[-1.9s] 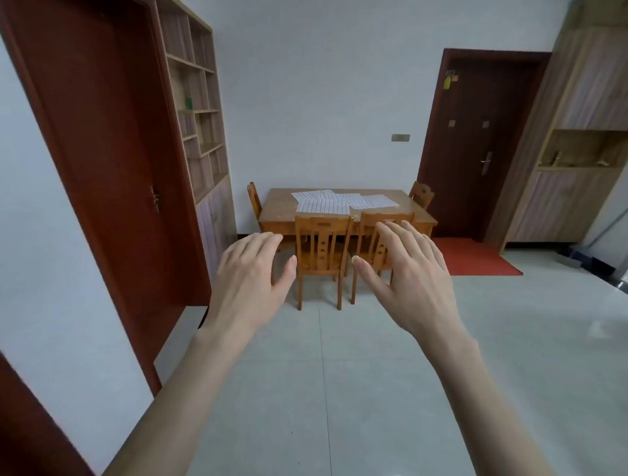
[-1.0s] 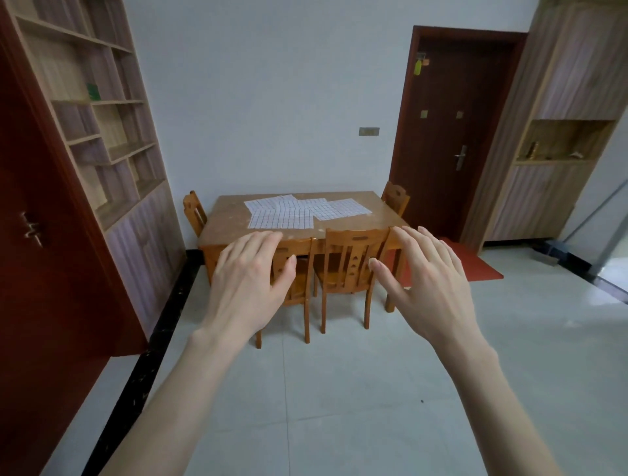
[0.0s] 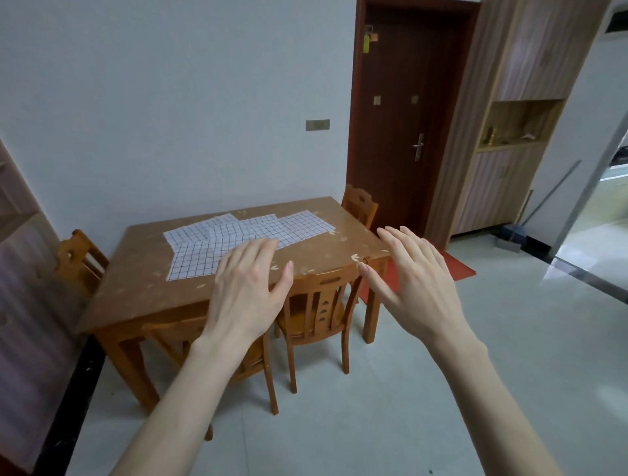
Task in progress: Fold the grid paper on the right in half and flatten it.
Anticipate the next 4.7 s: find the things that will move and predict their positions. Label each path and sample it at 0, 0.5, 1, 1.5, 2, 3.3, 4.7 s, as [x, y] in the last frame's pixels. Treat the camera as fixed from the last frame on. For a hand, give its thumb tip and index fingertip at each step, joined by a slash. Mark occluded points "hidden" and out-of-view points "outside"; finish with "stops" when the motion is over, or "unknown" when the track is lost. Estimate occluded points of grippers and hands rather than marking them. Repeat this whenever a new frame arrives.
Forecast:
white grid-patterned sheet: [299, 227] [299, 227] [299, 227] [299, 227] [299, 227] [306, 226] [320, 236]
left hand: [289, 265]/[274, 242] [334, 207]/[322, 198] [323, 194]/[314, 187] [303, 182]/[295, 180] [299, 188]/[292, 188] [311, 228]/[303, 228] [302, 242]/[305, 236]
right hand: [362, 263]/[381, 229] [367, 204]/[373, 192] [351, 188]/[356, 178] [330, 178]/[333, 172] [322, 181]/[322, 178] [317, 235]/[320, 234] [335, 228]/[334, 229]

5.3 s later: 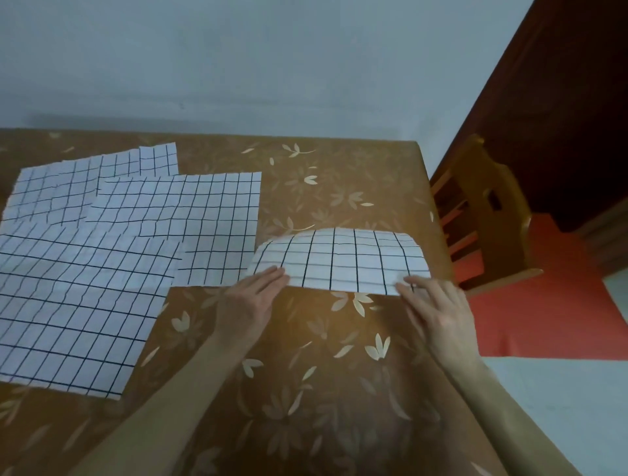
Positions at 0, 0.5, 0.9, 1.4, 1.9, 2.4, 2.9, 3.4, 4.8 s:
white grid-patterned sheet: [339, 262] [334, 310] [332, 311] [332, 311] [332, 311] [332, 311] [332, 311] [332, 312] [293, 311]
left hand: [266, 298]/[284, 276] [286, 370]/[291, 355] [313, 340]/[311, 312] [316, 348]/[304, 314] [319, 350]/[305, 312] [342, 347]/[334, 312] [343, 348]/[333, 312] [345, 349]/[334, 313] [262, 318]/[256, 301]
right hand: [412, 300]/[404, 284] [394, 369]/[391, 354] [318, 334]/[326, 305] [354, 336]/[369, 304] [370, 332]/[394, 302] [396, 330]/[426, 318] [395, 335]/[419, 339] [395, 327]/[400, 326] [299, 342]/[305, 314]

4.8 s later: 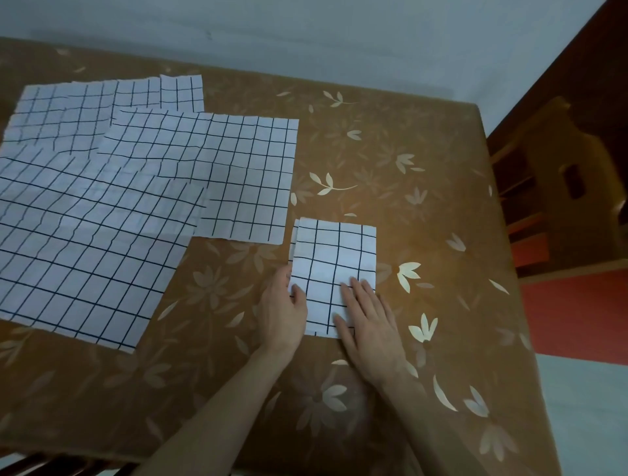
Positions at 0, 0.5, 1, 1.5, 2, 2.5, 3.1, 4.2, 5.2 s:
white grid-patterned sheet: [333, 278] [326, 275] [324, 273] [324, 273] [324, 273] [324, 273] [324, 273] [346, 280] [362, 273]
left hand: [298, 282]/[291, 263] [291, 291]/[279, 272] [344, 329]/[346, 304] [357, 323]/[352, 293] [360, 327]/[351, 293] [366, 326]/[353, 288] [366, 319]/[349, 290] [306, 254]/[303, 262] [338, 255]/[341, 271]
right hand: [339, 313]/[345, 284] [332, 317]/[339, 281] [349, 303]/[351, 274] [365, 286]/[362, 255] [363, 266]/[366, 228] [358, 282]/[363, 238] [363, 241]/[372, 220] [380, 269]/[377, 273] [381, 261]/[375, 243]

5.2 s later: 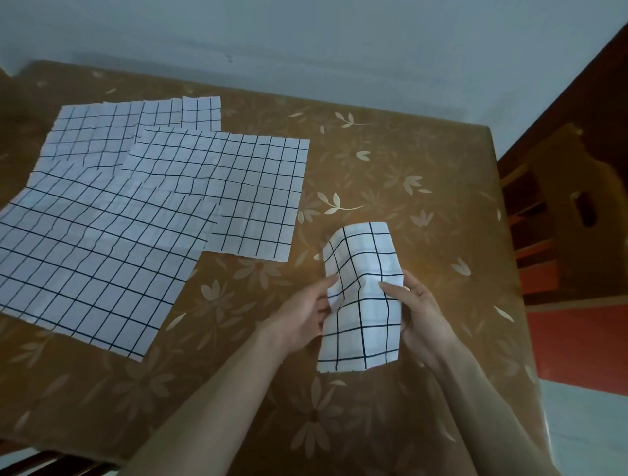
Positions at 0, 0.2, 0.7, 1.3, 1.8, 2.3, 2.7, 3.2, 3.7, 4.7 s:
white grid-patterned sheet: [361, 296] [358, 300] [344, 303] [335, 309] [345, 269] [337, 320] [336, 322] [333, 323] [353, 329] [365, 359]
left hand: [339, 277]/[342, 292] [332, 300]/[332, 283] [311, 299]/[297, 257] [296, 312]/[312, 286] [305, 273]/[306, 264] [300, 360]/[305, 347] [316, 331]/[320, 310] [323, 335]/[318, 304] [347, 340]/[339, 309] [358, 376]/[352, 349]
right hand: [380, 285]/[375, 267] [386, 289]/[383, 278] [389, 303]/[396, 278] [366, 313]/[372, 288] [385, 291]/[385, 285] [375, 358]/[372, 349] [353, 336]/[351, 313] [333, 335]/[347, 298] [360, 340]/[376, 303] [384, 372]/[396, 335]

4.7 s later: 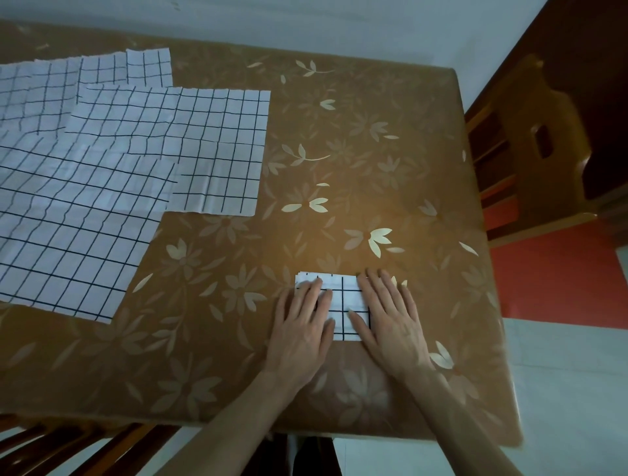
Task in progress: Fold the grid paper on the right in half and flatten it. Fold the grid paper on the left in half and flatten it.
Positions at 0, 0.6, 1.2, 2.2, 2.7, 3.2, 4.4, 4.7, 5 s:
white grid-patterned sheet: [76, 225] [76, 225] [76, 225] [76, 225] [76, 225] [76, 225] [10, 234] outside outside
left hand: [330, 316]/[325, 293] [327, 315]/[319, 283] [134, 275]/[127, 232] outside outside [16, 235]/[2, 218] outside outside outside
right hand: [354, 310]/[366, 275] [352, 301]/[360, 265] [214, 286]/[248, 241] outside outside [70, 187]/[41, 162] [41, 195]/[40, 186] outside/[12, 195] [8, 172]/[28, 174]

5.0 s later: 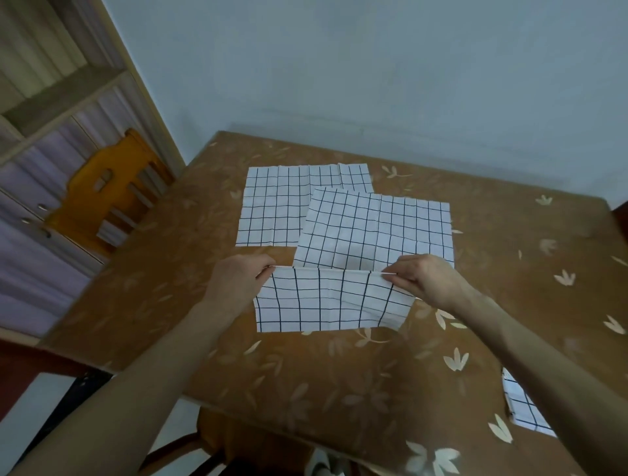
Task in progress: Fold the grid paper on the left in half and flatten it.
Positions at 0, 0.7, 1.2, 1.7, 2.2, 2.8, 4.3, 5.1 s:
white grid-patterned sheet: [332, 298] [345, 248] [340, 318] [337, 327] [337, 327] [337, 327] [339, 327] [312, 315]
left hand: [272, 267]/[274, 264] [265, 264]/[280, 246] [269, 360]/[281, 342] [293, 353]/[292, 350] [313, 352]/[310, 321] [329, 366]/[310, 320] [351, 376]/[356, 343] [290, 298]/[306, 305]
right hand: [386, 275]/[384, 274] [408, 274]/[400, 258] [387, 385]/[382, 364] [365, 368]/[368, 350] [318, 352]/[329, 323] [376, 367]/[403, 335] [384, 363]/[403, 357] [302, 343]/[310, 312]

